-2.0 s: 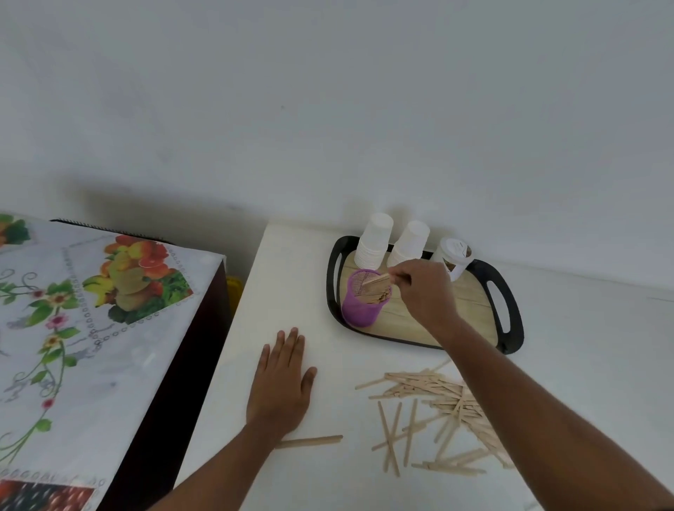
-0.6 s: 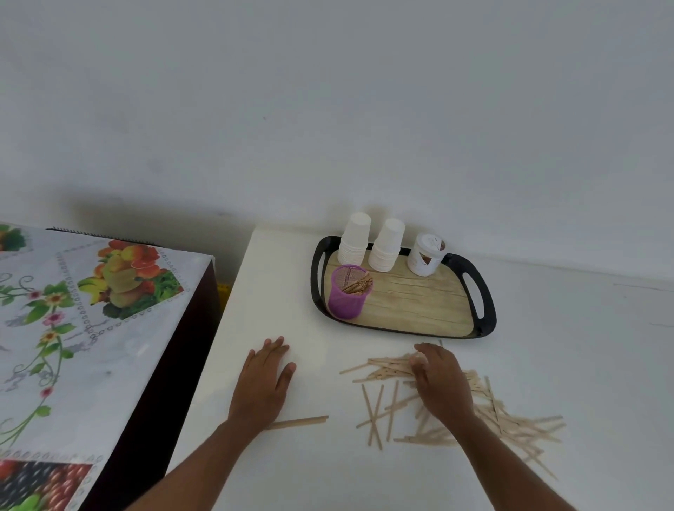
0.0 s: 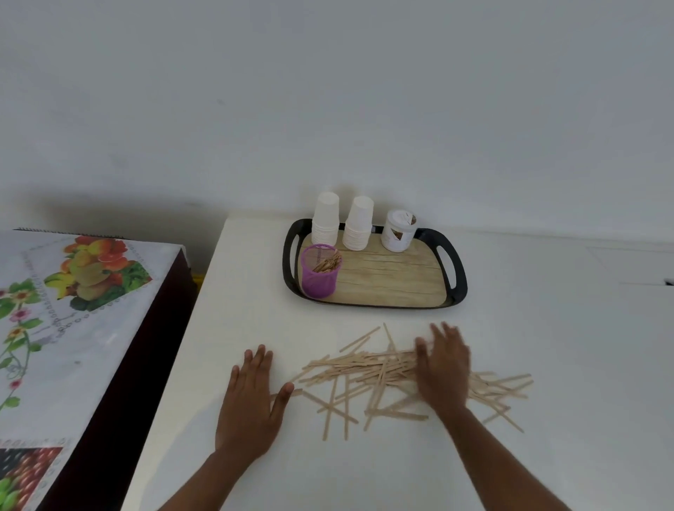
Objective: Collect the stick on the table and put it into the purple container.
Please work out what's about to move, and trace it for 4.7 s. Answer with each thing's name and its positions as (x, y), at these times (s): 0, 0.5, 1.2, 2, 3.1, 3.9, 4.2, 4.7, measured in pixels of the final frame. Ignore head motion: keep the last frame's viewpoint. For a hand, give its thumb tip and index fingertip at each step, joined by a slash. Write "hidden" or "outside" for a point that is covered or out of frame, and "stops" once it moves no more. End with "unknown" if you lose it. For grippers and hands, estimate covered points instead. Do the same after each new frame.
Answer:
large bunch of wooden sticks: (395, 376) (384, 375) (381, 380) (381, 385) (359, 381) (356, 379) (355, 379) (365, 354)
left hand: (286, 382)/(266, 350) (336, 392)/(314, 355) (362, 410)/(329, 365) (367, 448)/(329, 365) (364, 400)/(328, 355) (364, 402)/(325, 354) (363, 402)/(325, 353) (361, 398)/(318, 349)
right hand: (422, 338)/(433, 329) (442, 357)/(455, 344) (406, 348)/(404, 325) (398, 428)/(398, 345) (363, 406)/(358, 351) (370, 382)/(358, 360) (371, 388)/(357, 360) (374, 369)/(373, 343)

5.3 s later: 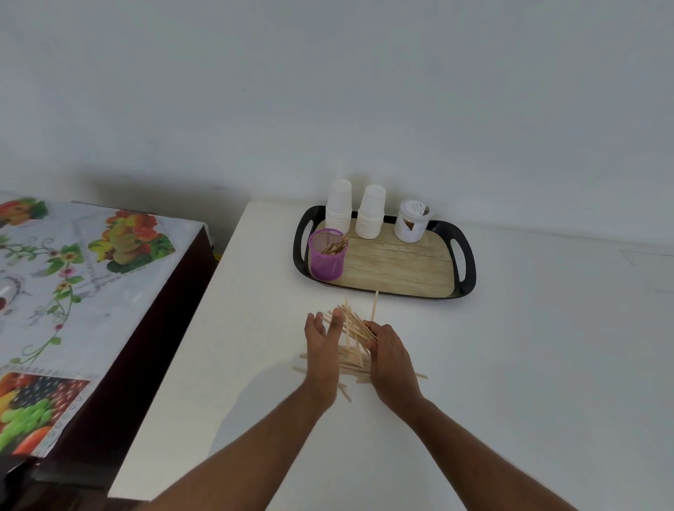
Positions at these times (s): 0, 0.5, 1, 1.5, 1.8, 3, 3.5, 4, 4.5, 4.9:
large bunch of wooden sticks: (354, 329) (359, 322) (357, 328) (352, 322) (348, 321) (381, 308) (379, 315) (372, 325) (396, 312) (380, 320)
left hand: (341, 309)/(314, 311) (354, 301)/(376, 314) (361, 312)/(372, 319) (349, 304)/(362, 317) (342, 292)/(349, 305) (402, 293)/(400, 320) (401, 304)/(397, 322) (340, 284)/(353, 296) (316, 290)/(323, 304) (354, 292)/(381, 307)
right hand: (363, 341)/(365, 327) (359, 336)/(357, 315) (361, 337)/(359, 320) (362, 340)/(369, 330) (358, 348)/(365, 335) unknown

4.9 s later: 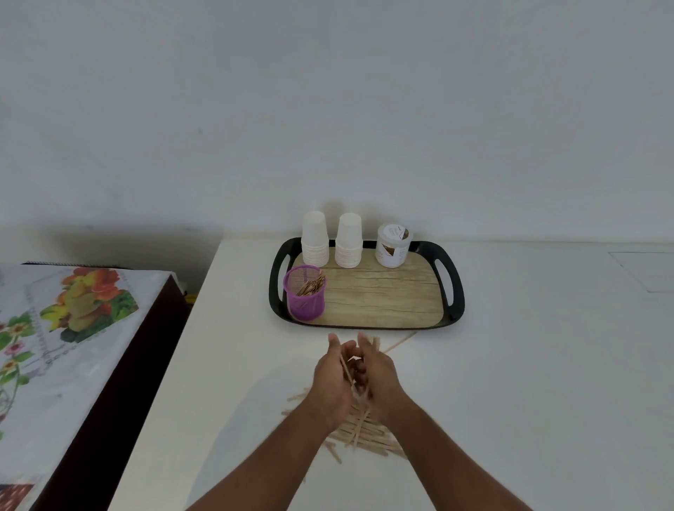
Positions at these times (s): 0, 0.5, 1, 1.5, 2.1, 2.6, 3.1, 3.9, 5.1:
large bunch of wooden sticks: (366, 363) (369, 358) (404, 350) (369, 395) (342, 412) (338, 414) (341, 403) (392, 353) (400, 356)
small bunch of wooden sticks: (358, 430) (358, 430) (358, 430) (336, 426) (321, 419) (349, 423) stops
left hand: (334, 337)/(366, 350) (348, 326)/(361, 339) (293, 406)/(283, 366) (319, 455)/(300, 385) (320, 445)/(301, 385) (319, 444)/(300, 386) (316, 442)/(293, 379) (401, 373)/(397, 351) (410, 373)/(379, 317)
right hand: (357, 337)/(344, 356) (364, 345)/(343, 361) (396, 355)/(400, 335) (371, 401)/(375, 401) (338, 442)/(355, 405) (347, 419)/(361, 415) (357, 405)/(365, 404) (383, 373)/(388, 381) (381, 353)/(380, 356)

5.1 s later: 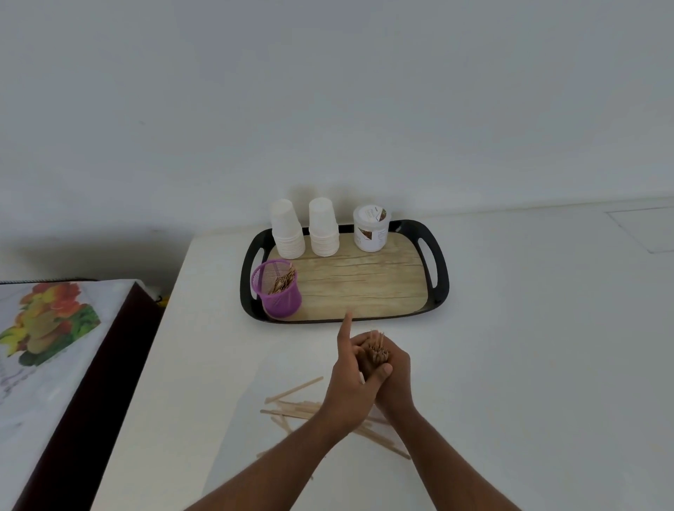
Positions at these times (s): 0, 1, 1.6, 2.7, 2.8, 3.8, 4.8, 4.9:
large bunch of wooden sticks: (376, 351) (373, 355) (368, 352) (383, 340) (376, 338) (299, 371) (251, 277) (246, 282)
left hand: (387, 369)/(350, 312) (390, 361)/(375, 329) (387, 361)/(380, 339) (326, 332)/(357, 337) (338, 333)/(370, 341) (290, 332)/(335, 332) (228, 359)/(216, 342) (227, 359)/(215, 341)
right hand: (356, 350)/(354, 352) (356, 349)/(356, 356) (359, 357)/(353, 364) (356, 315)/(364, 356) (348, 314)/(357, 359) (300, 310)/(321, 352) (257, 230)/(250, 248) (261, 233)/(255, 241)

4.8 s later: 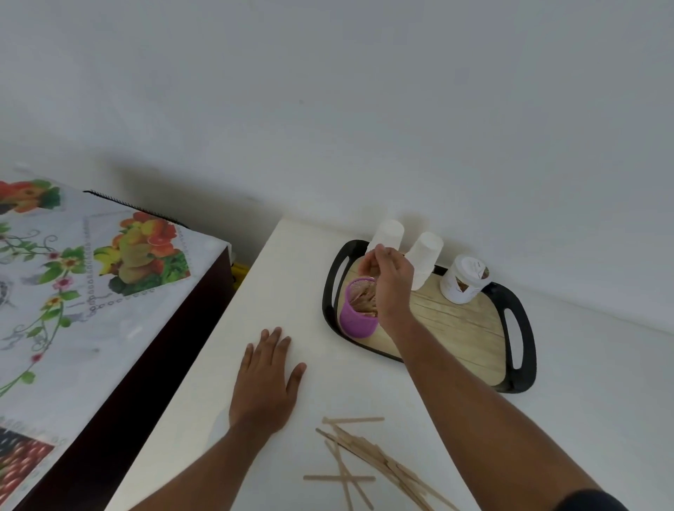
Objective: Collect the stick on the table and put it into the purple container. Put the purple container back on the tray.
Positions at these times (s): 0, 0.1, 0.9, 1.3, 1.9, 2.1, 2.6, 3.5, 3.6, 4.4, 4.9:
purple container: (360, 309) (360, 309) (360, 309) (357, 313) (355, 368) (362, 381) (362, 387) (366, 391) (365, 391) (365, 397) (365, 397)
large bunch of wooden sticks: (366, 297) (360, 299) (360, 299) (361, 302) (365, 366) (372, 388) (374, 392) (375, 401) stops
small bunch of wooden sticks: (369, 457) (369, 457) (369, 457) (369, 457) (369, 457) (369, 457) (369, 457) (369, 457) (369, 457) (343, 447) (360, 449)
left hand: (300, 362)/(286, 336) (299, 362)/(286, 335) (300, 362)/(286, 337) (299, 362)/(287, 336) (301, 364)/(286, 339) (302, 369)/(289, 345) (306, 378)/(291, 351) (383, 421)/(365, 362) (383, 422)/(365, 363) (342, 497)/(343, 434) (343, 493)/(341, 433)
right hand: (380, 249)/(366, 264) (381, 252)/(370, 257) (338, 299)/(352, 269) (345, 312)/(352, 276) (340, 392)/(361, 319) (340, 406)/(378, 333) (344, 414)/(390, 344) (362, 422)/(397, 364) (358, 429)/(387, 372) (373, 477)/(370, 439) outside/(412, 458)

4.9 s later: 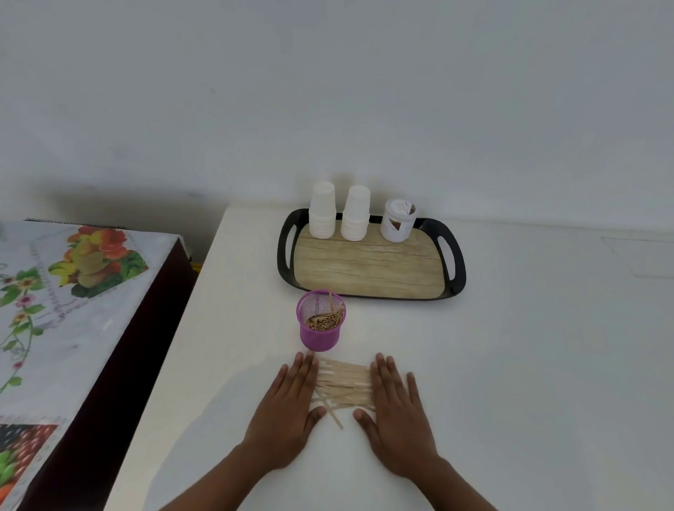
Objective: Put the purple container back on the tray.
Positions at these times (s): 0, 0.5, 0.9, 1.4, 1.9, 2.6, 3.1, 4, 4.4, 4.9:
small bunch of wooden sticks: (343, 385) (332, 391) (332, 402) (331, 408) (334, 404) (336, 402) (330, 397) (389, 354) (401, 343) (380, 359)
left hand: (323, 402)/(314, 361) (332, 421)/(316, 349) (326, 413)/(326, 386) (319, 411)/(317, 405) (324, 400)/(319, 407) (316, 399)/(318, 404) (319, 396)/(322, 397) (324, 395)/(322, 380) (349, 366)/(370, 370) (354, 340)/(391, 344)
right hand: (358, 406)/(376, 364) (322, 436)/(348, 355) (339, 413)/(338, 385) (349, 410)/(347, 404) (346, 402)/(349, 405) (340, 412)/(344, 397) (349, 399)/(348, 398) (373, 350)/(387, 376) (381, 313)/(397, 346) (391, 308)/(395, 336)

